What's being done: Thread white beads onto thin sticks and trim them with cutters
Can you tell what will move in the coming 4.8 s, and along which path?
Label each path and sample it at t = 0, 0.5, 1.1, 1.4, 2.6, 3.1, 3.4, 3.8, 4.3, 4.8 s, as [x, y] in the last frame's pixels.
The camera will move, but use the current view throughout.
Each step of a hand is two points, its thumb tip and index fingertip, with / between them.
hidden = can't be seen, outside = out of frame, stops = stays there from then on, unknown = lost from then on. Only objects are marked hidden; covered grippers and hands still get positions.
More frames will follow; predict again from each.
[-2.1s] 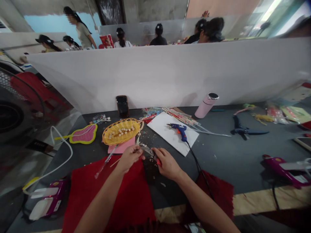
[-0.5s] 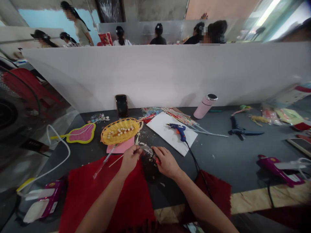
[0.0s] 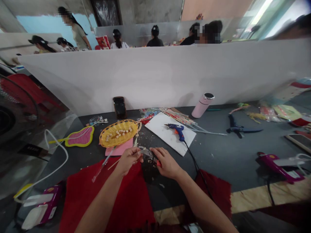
red-handled cutters: [154, 157] [153, 157] [154, 159] [153, 159] [167, 149] stops
short thin wooden stick: [140, 150] [138, 150] [138, 151] [142, 152] [137, 150] [136, 151] [137, 150] [144, 154] stops
small white bead: hidden hidden hidden hidden [153, 131] [150, 139] [149, 144] [146, 153] [145, 156] [145, 156]
left hand: [143, 152]/[141, 157] [141, 151]/[142, 151] [142, 153]/[139, 157] [143, 153]/[143, 157] [137, 152]/[139, 146] [136, 152]/[139, 147] [138, 152]/[140, 148] [144, 156]/[146, 152] [145, 157]/[146, 157] [145, 157]/[147, 160]
right hand: [159, 164]/[150, 150] [157, 163]/[150, 148] [158, 164]/[149, 151] [157, 163]/[150, 151] [153, 130]/[150, 127] [146, 126]/[146, 125] [147, 145]/[146, 146] [147, 152]/[147, 153] [146, 155]/[146, 156] [146, 157]/[146, 157]

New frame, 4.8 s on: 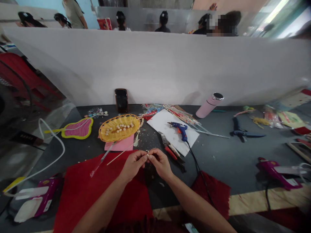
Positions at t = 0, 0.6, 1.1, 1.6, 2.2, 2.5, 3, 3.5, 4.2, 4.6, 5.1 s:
short thin wooden stick: [146, 155] [146, 155] [146, 156] [147, 154] [147, 155] [146, 155] [146, 154] [146, 153] [139, 149] stops
left hand: [148, 155]/[149, 158] [147, 156]/[148, 159] [147, 156]/[148, 159] [147, 158]/[148, 154] [146, 156]/[145, 157] [145, 156]/[145, 157] [145, 155]/[145, 157] [145, 154]/[145, 156] [139, 149]/[139, 151] stops
right hand: [149, 156]/[149, 156] [150, 156]/[147, 155] [150, 156]/[148, 157] [151, 154]/[150, 157] [150, 154]/[150, 157] [150, 154]/[150, 157] [150, 153]/[149, 156] [150, 153]/[150, 154] [154, 150]/[151, 149] [145, 147]/[147, 148] [147, 150]/[146, 152]

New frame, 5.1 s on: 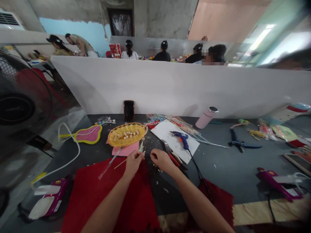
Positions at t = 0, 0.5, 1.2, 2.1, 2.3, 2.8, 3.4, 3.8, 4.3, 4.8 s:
short thin wooden stick: [143, 153] [144, 153] [148, 151] [154, 153] [153, 153] [153, 155] stops
left hand: [144, 153]/[143, 157] [145, 153]/[145, 157] [150, 150]/[148, 154] [155, 153]/[155, 153] [155, 154]/[155, 154] [155, 156]/[155, 156] [154, 156]/[153, 159] stops
right hand: [152, 156]/[151, 158] [159, 156]/[157, 157] [156, 154]/[155, 153] [157, 154]/[156, 153] [157, 154]/[156, 154] [155, 156]/[155, 155] [155, 159]/[154, 157] stops

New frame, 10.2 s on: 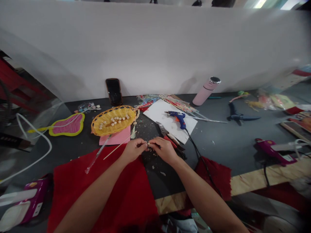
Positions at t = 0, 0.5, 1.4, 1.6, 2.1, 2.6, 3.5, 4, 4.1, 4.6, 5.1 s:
red-handled cutters: [167, 136] [167, 136] [167, 136] [167, 136] [167, 136] [167, 136] [174, 127] [163, 138] [160, 139] [155, 140] [154, 141]
short thin wooden stick: [146, 144] [147, 144] [147, 143] [147, 143] [147, 143] [146, 141] [146, 141] [141, 128] [140, 124] [138, 128] [138, 130]
left hand: [147, 144]/[147, 148] [147, 144]/[147, 149] [148, 144]/[148, 148] [147, 144]/[148, 148] [147, 144]/[148, 148] [146, 141]/[147, 146] [146, 142]/[146, 146] [142, 129]/[142, 133] [140, 125]/[141, 129] [141, 128]/[143, 131] [142, 130]/[144, 131]
right hand: [151, 144]/[147, 144] [150, 144]/[148, 144] [150, 143]/[148, 143] [151, 143]/[148, 143] [151, 143]/[148, 143] [155, 141]/[150, 140] [172, 134]/[172, 135] [162, 146]/[156, 136] [163, 146]/[156, 137] [162, 147]/[153, 139] [162, 148]/[153, 141]

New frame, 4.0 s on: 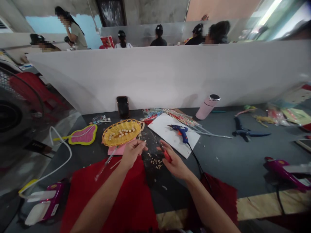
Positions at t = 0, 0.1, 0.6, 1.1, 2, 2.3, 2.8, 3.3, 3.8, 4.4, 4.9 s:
red-handled cutters: [165, 152] [162, 153] [157, 153] stops

